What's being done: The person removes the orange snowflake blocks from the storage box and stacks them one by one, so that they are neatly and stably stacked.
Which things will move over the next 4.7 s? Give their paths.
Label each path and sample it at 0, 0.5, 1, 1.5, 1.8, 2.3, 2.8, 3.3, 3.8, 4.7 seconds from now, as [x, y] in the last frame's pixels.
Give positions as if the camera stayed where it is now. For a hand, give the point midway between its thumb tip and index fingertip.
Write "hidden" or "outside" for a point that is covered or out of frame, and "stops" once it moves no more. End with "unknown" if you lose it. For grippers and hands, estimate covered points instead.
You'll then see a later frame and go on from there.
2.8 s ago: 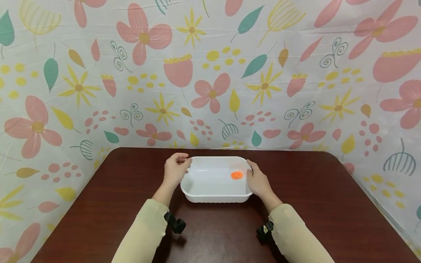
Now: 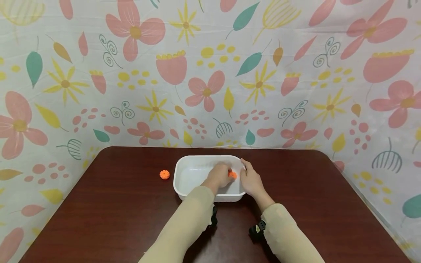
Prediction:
orange snowflake block: [231, 175] [228, 174] [223, 175] [219, 173] [216, 172] [210, 170] [204, 166] [194, 163] [186, 160] [172, 162]
left hand: [239, 177] [234, 178] [228, 177] [225, 173] [223, 171] [217, 169] [211, 165] [200, 159] [191, 156] [176, 159]

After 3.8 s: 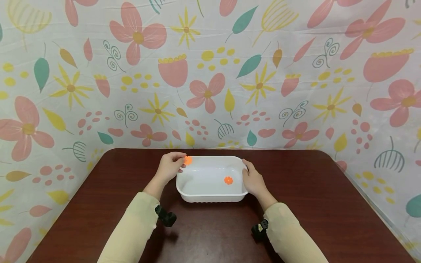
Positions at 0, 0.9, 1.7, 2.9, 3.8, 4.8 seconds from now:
orange snowflake block: [187, 161] [175, 163] [166, 173] stops
left hand: [193, 157] [178, 160] [170, 169] [170, 166] [206, 162] [233, 172]

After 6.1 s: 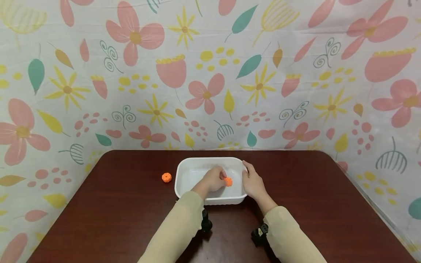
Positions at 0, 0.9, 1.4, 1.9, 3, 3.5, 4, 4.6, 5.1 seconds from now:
orange snowflake block: [228, 182] [223, 173] [215, 171] [205, 165] [178, 161] [169, 165] [164, 171] [165, 174] [166, 175]
left hand: [232, 181] [228, 172] [220, 169] [209, 164] [181, 159] [172, 163] [167, 168] [168, 172] [169, 173]

